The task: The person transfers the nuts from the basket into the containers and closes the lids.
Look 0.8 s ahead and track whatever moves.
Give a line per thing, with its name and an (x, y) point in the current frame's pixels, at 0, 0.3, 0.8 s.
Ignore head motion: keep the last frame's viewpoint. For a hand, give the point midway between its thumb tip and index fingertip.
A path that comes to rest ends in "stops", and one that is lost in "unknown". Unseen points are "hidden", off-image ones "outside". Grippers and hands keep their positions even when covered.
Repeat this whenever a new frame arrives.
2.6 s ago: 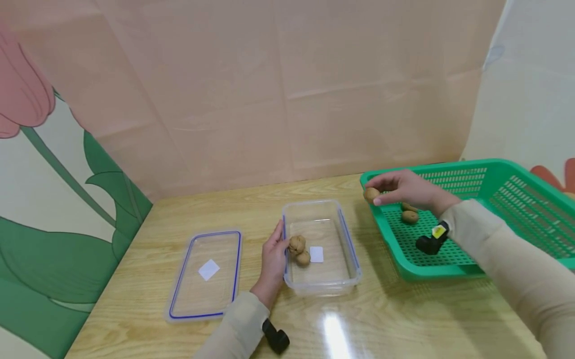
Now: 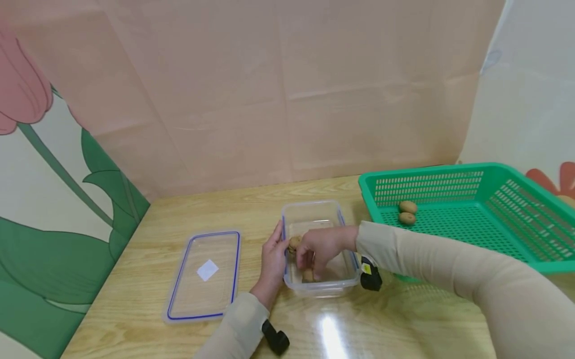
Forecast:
right hand: (318, 274) (315, 264) (330, 226)

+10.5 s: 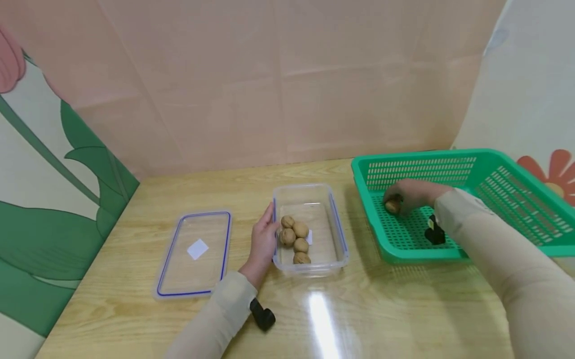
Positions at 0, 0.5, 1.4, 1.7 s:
brown walnut: (393, 205) (393, 202) (381, 178) (368, 171)
right hand: (404, 210) (404, 206) (389, 182) (376, 176)

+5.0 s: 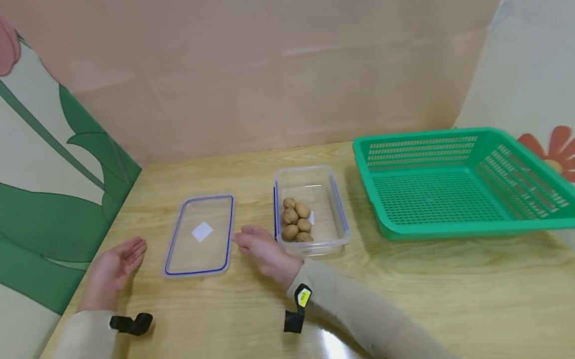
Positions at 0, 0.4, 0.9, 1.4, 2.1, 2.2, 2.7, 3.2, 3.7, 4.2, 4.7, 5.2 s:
clear plastic lid with blue seal: (200, 235) (200, 235) (198, 238) (201, 243) (218, 228) (228, 223) (278, 212) (306, 201) (301, 177) (307, 169) (307, 180) (302, 183)
left hand: (146, 237) (162, 229) (172, 228) (180, 234) (194, 216) (203, 215) (250, 204) (275, 192) (269, 180) (273, 184) (270, 183) (270, 192)
right hand: (247, 233) (247, 220) (243, 219) (245, 221) (264, 205) (271, 201) (323, 191) (356, 182) (360, 170) (369, 173) (366, 180) (352, 183)

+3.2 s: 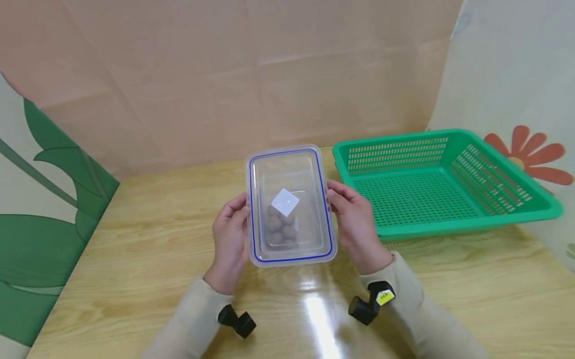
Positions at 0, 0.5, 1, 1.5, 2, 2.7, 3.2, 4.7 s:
clear plastic lid with blue seal: (289, 206) (283, 183) (288, 174) (289, 186) (284, 189) (290, 203) (293, 209) (293, 212)
left hand: (258, 199) (252, 188) (256, 191) (253, 190) (253, 200) (266, 214) (271, 218) (271, 224)
right hand: (338, 186) (340, 174) (348, 176) (347, 183) (333, 187) (337, 205) (340, 213) (339, 216)

